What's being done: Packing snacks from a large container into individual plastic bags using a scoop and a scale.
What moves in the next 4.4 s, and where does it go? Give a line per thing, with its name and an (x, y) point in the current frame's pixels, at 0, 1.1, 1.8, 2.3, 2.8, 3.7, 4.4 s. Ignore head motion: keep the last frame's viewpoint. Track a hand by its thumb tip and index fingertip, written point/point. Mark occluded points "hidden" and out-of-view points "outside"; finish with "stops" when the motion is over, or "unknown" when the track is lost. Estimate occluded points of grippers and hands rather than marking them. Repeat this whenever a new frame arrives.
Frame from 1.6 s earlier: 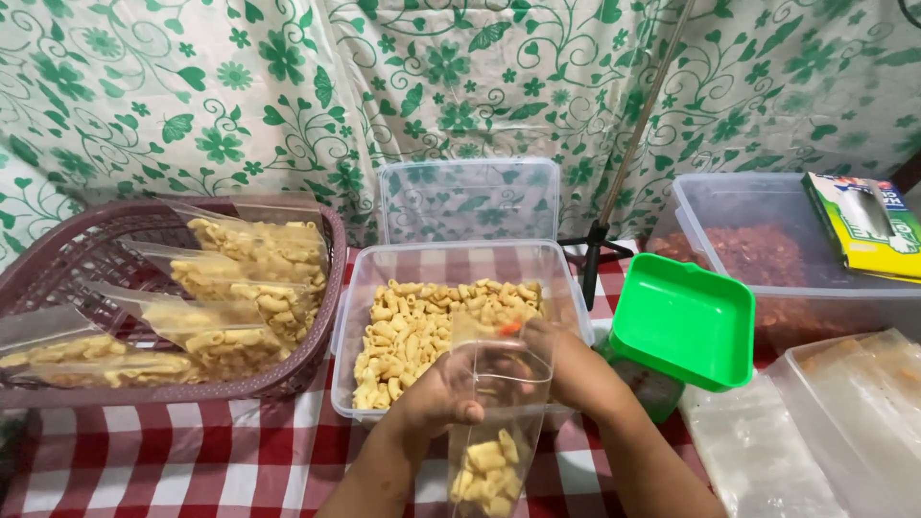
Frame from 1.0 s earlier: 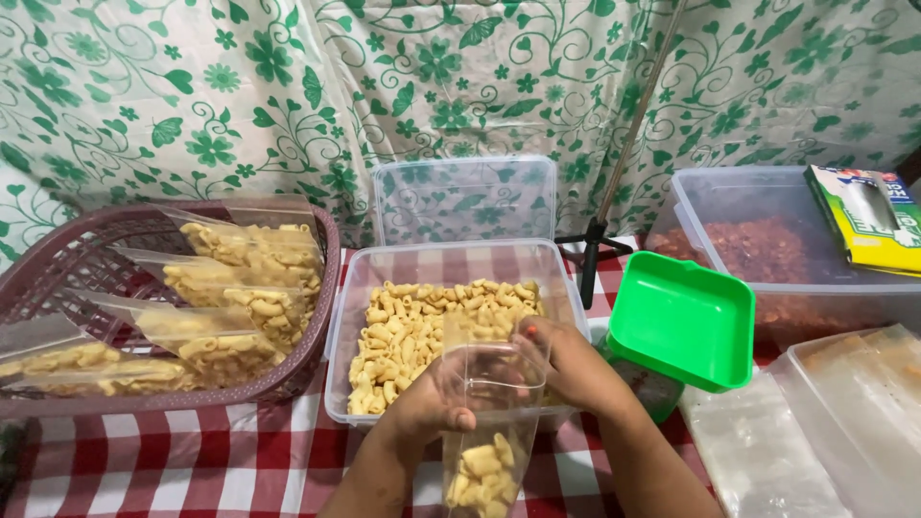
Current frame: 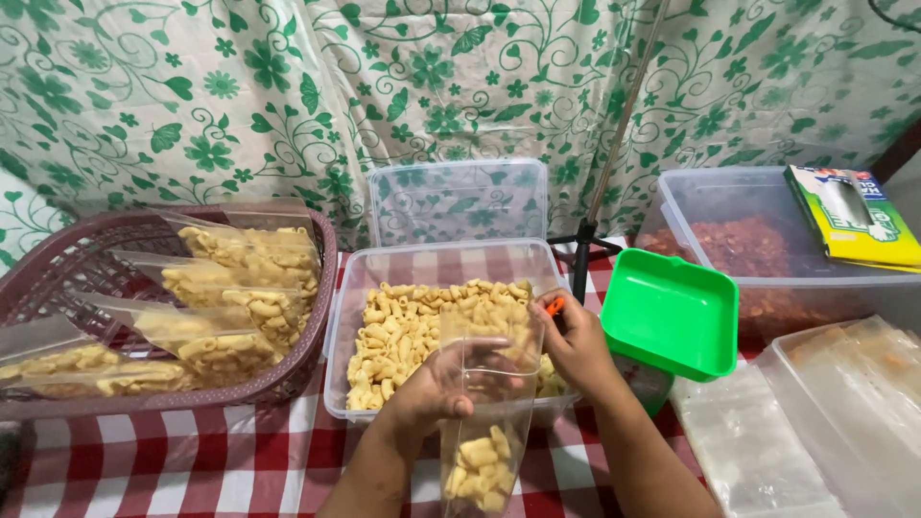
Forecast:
orange plastic scoop: (532, 334) (526, 275) (525, 312) (525, 328) (525, 341) (540, 308) (512, 322)
right hand: (535, 308)/(538, 315) (581, 363)/(569, 337) (499, 385)/(498, 355) (519, 318)/(525, 341) (541, 300)/(536, 311) (565, 282)/(571, 276) (575, 405)/(562, 394)

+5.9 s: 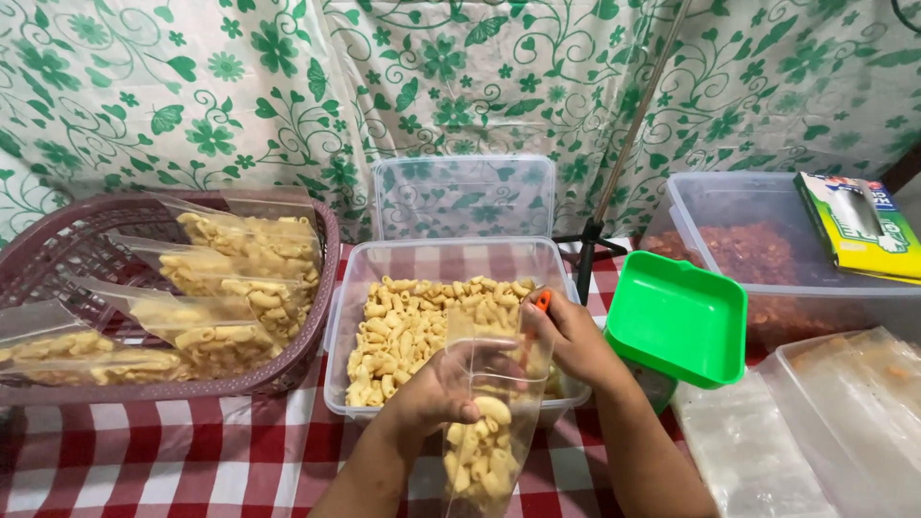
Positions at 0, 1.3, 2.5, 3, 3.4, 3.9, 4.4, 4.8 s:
orange plastic scoop: (530, 337) (528, 337) (531, 341) (534, 337) (557, 309) (552, 297) (544, 267) (509, 327)
right hand: (528, 306)/(529, 318) (528, 306)/(530, 317) (537, 300)/(537, 310) (544, 295)/(544, 305) (593, 264)/(592, 273) (603, 284)/(602, 277) (559, 294)/(544, 284) (503, 362)/(498, 362)

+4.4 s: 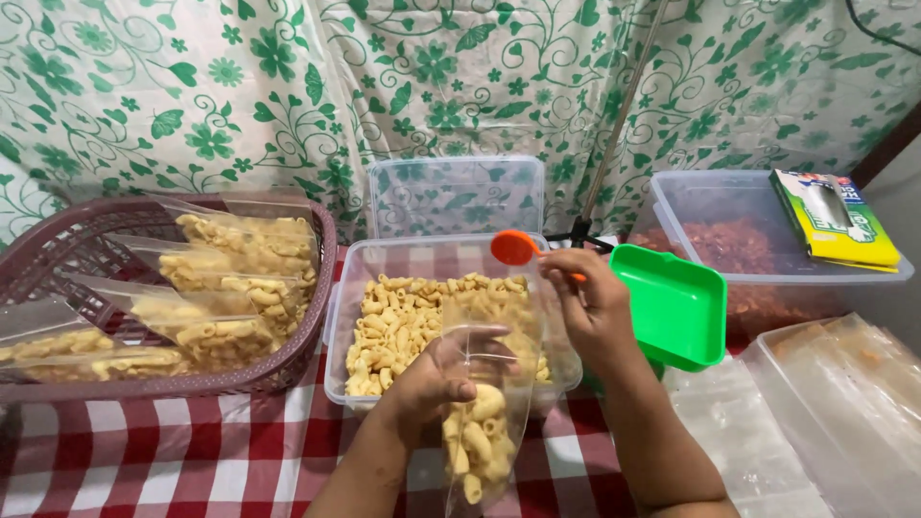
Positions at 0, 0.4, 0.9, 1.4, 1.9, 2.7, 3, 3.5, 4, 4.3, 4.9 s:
orange plastic scoop: (538, 256) (505, 319) (515, 319) (524, 320) (562, 248) (537, 253) (508, 302) hidden hidden hidden (520, 308)
right hand: (553, 281)/(539, 273) (501, 352)/(496, 352) (504, 347)/(506, 343) (545, 277)/(539, 292) (618, 211)/(615, 220) (564, 277)/(551, 276) (494, 335)/(483, 322) (500, 356)/(507, 362) (502, 330)/(498, 333) (504, 311)/(505, 324) (510, 298)/(515, 304)

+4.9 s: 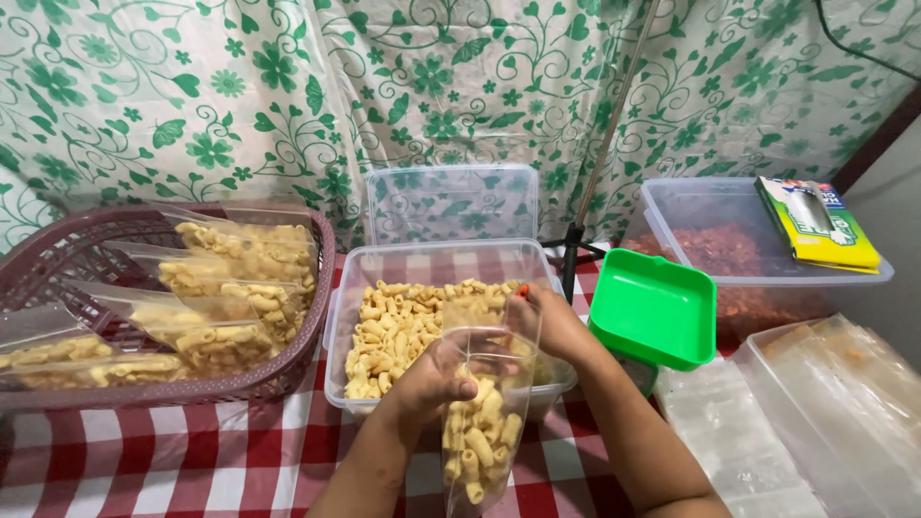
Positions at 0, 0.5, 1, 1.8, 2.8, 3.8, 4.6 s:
orange plastic scoop: (517, 309) (520, 314) (560, 247) (506, 310) hidden hidden (520, 324)
right hand: (506, 300)/(512, 306) (537, 274)/(530, 276) (615, 186)/(603, 188) (560, 392)/(551, 377) (490, 361)/(498, 350) (499, 328)/(502, 338) (523, 290)/(524, 304)

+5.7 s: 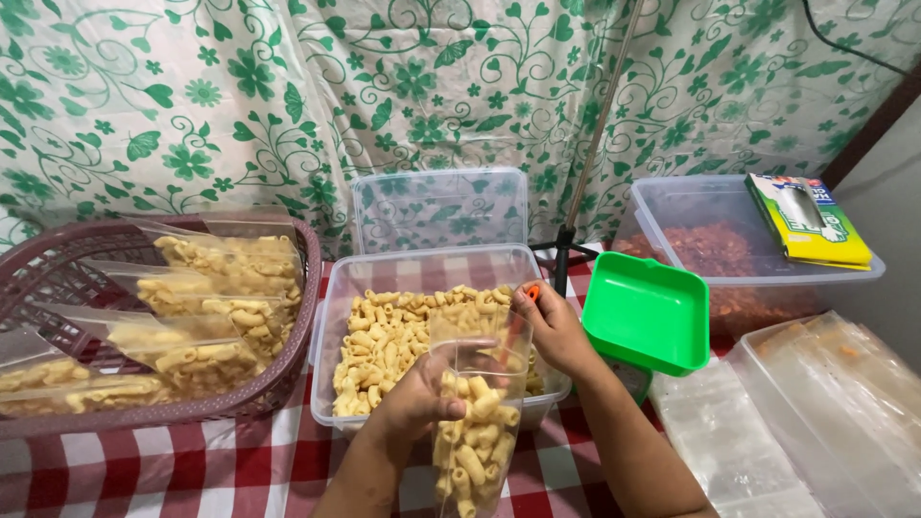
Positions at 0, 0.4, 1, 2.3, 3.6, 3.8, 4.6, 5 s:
clear plastic bag of snacks: (476, 416) (476, 417) (486, 433) (479, 416) stops
orange plastic scoop: (514, 329) (512, 331) (518, 323) (518, 325) (498, 298) (500, 289) hidden hidden
right hand: (519, 294)/(518, 308) (520, 290)/(516, 300) (519, 288)/(517, 295) (519, 295)/(517, 300) (547, 340)/(539, 324) (557, 369)/(546, 352) (488, 382)/(476, 362) (490, 362)/(485, 355)

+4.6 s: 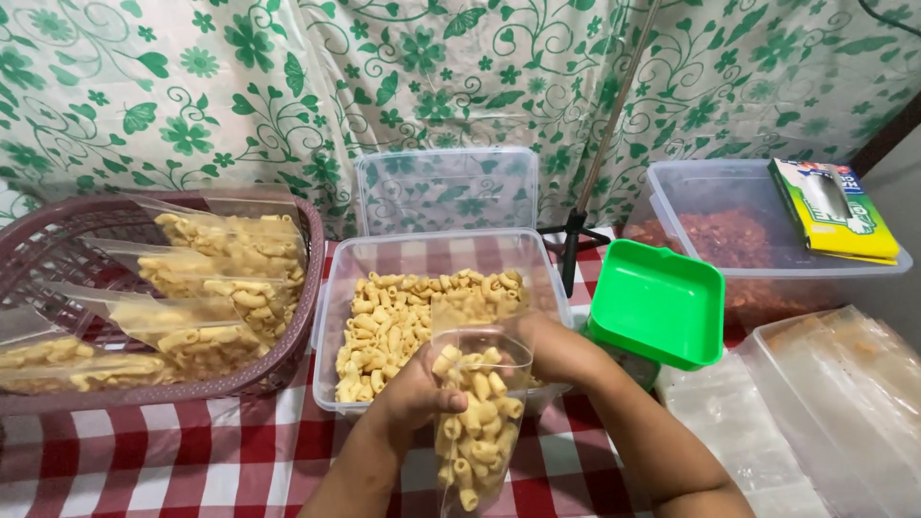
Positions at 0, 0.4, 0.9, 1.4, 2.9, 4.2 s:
orange plastic scoop: hidden hidden hidden (509, 323) (521, 259) (553, 240)
right hand: (492, 372)/(481, 351) (495, 351)/(490, 343) (490, 346)/(482, 330) (518, 279)/(514, 297) (540, 263)/(531, 263) (660, 201)/(623, 214)

